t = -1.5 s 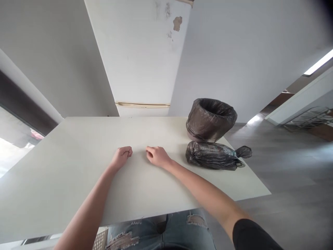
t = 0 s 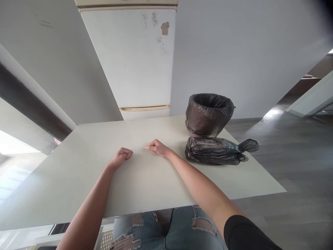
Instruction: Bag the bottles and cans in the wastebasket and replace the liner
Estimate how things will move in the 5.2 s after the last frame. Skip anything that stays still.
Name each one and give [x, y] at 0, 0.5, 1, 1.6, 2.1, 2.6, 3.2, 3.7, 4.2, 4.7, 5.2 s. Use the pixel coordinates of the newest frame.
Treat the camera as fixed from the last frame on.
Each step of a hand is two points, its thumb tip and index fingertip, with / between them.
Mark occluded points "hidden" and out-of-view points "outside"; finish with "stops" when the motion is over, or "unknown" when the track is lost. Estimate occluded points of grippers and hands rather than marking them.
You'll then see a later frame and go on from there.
black plastic trash bag: [215, 151] [215, 151] [215, 151] [215, 151] [215, 151] [215, 151] [205, 152] [143, 142] [142, 135] [145, 133] [145, 134]
left hand: [126, 159]/[123, 157] [126, 159]/[123, 157] [126, 159]/[124, 158] [126, 158]/[124, 157] [126, 158]/[124, 157] [126, 157]/[123, 156] [126, 157]/[123, 157] [130, 153]/[129, 155] [141, 145]/[143, 139] [142, 141]/[145, 140] [138, 141]/[141, 139]
right hand: [145, 149]/[157, 148] [145, 149]/[156, 148] [145, 149]/[156, 148] [145, 150]/[156, 148] [144, 158]/[152, 155] [165, 178]/[167, 178] [223, 151]/[221, 148] [157, 148]/[160, 144] [157, 146]/[152, 142] [159, 142]/[157, 134] [162, 138]/[165, 138]

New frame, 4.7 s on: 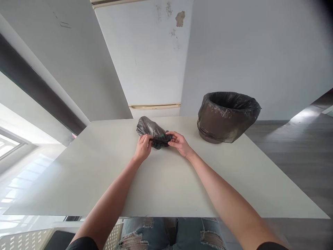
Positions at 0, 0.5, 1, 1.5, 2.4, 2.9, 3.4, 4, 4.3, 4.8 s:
black plastic trash bag: [153, 133] [154, 134] [154, 133] [154, 133] [150, 133] [152, 139] [153, 137] [152, 138] [150, 141] [153, 141]
left hand: [150, 141]/[154, 140] [147, 141]/[150, 139] [160, 144]/[162, 143] [155, 141]/[156, 142] [149, 141]/[150, 142] [135, 136]/[138, 137] [152, 143]/[152, 138] [131, 134]/[135, 137] [125, 137]/[125, 132] [145, 149]/[149, 143]
right hand: [168, 143]/[166, 134] [171, 139]/[175, 139] [172, 138]/[172, 134] [177, 138]/[179, 138] [158, 153]/[156, 152] [179, 137]/[182, 144] [174, 141]/[176, 138] [178, 142]/[177, 147] [173, 152]/[166, 157] [167, 150]/[162, 152]

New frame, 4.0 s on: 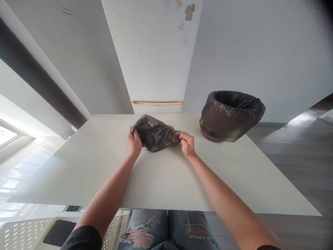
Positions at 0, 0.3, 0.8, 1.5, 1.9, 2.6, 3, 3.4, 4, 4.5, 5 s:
black plastic trash bag: [156, 134] [153, 136] [157, 137] [158, 135] [157, 138] [153, 137] [153, 139] [154, 141] [154, 145] stops
clear plastic bottle with teal cap: hidden hidden hidden hidden [164, 136] [125, 130] [106, 128] [110, 126] [113, 126] [110, 125] [109, 125]
clear plastic bottle with teal cap: hidden hidden hidden hidden hidden hidden [150, 148] [152, 148] [155, 147] [175, 142] [164, 149]
left hand: [135, 129]/[138, 132] [128, 132]/[128, 127] [149, 144]/[153, 138] [157, 142]/[165, 139] [159, 140]/[161, 129] unknown
right hand: [181, 139]/[180, 143] [176, 149]/[169, 153] [170, 146]/[165, 148] [166, 149]/[162, 144] [173, 143]/[169, 137] [171, 141]/[166, 138] [160, 148]/[152, 145] [155, 155]/[148, 150] [159, 151]/[156, 147] [187, 135]/[186, 134] unknown

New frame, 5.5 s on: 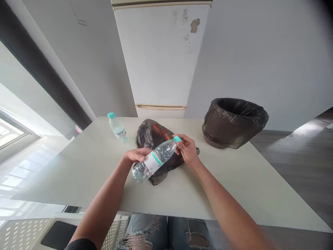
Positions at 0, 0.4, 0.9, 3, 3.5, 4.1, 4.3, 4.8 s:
clear plastic bottle with teal cap: [155, 160] [123, 145] [117, 147] [104, 144] stops
left hand: [144, 159]/[158, 165] [119, 161]/[132, 146] [115, 163]/[127, 151] [63, 139]/[66, 135] [65, 135]/[70, 126] [85, 129]/[93, 128] [85, 130]/[93, 128] [160, 148]/[158, 144]
right hand: [177, 141]/[174, 135] [171, 144]/[169, 140] [181, 173]/[188, 174] [184, 177]/[189, 177] [183, 176]/[189, 177] [183, 176]/[188, 177] [183, 176]/[188, 177] [177, 169]/[184, 170]

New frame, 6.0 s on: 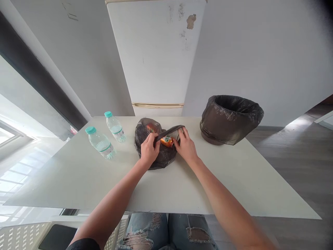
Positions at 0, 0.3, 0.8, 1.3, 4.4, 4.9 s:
black plastic trash bag: [158, 144] [159, 144] [158, 145] [162, 146] [180, 150] [178, 149]
orange soda can: [167, 141] [167, 142] [173, 138] [172, 143] [137, 133] [137, 133]
orange soda can: hidden hidden hidden hidden [205, 145] [178, 154]
left hand: [157, 139]/[159, 138] [157, 139]/[161, 136] [158, 139]/[159, 134] [162, 141]/[167, 135] [160, 145]/[161, 138] [160, 139]/[168, 144]
right hand: [175, 139]/[175, 130] [167, 145]/[167, 139] [176, 140]/[177, 130] [177, 141]/[177, 130] [210, 127]/[194, 132] [185, 144]/[179, 138]

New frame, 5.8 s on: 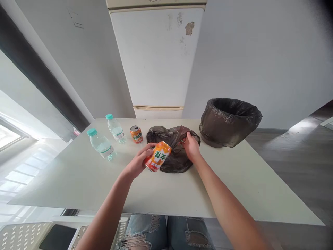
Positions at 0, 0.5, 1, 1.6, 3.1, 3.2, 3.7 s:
black plastic trash bag: [174, 148] [172, 149] [172, 149] [172, 148] [154, 214] [152, 218] [153, 208]
orange soda can: [158, 156] [128, 150] stops
left hand: [154, 150]/[159, 146] [139, 154]/[128, 147] [140, 156]/[120, 145] [173, 172]/[160, 155] [117, 194]/[121, 183] [116, 196]/[119, 185] [75, 200]/[80, 179]
right hand: [187, 130]/[181, 134] [186, 131]/[180, 136] [186, 131]/[181, 136] [177, 151]/[173, 160] outside/[181, 194] outside/[160, 210] [233, 182]/[233, 172]

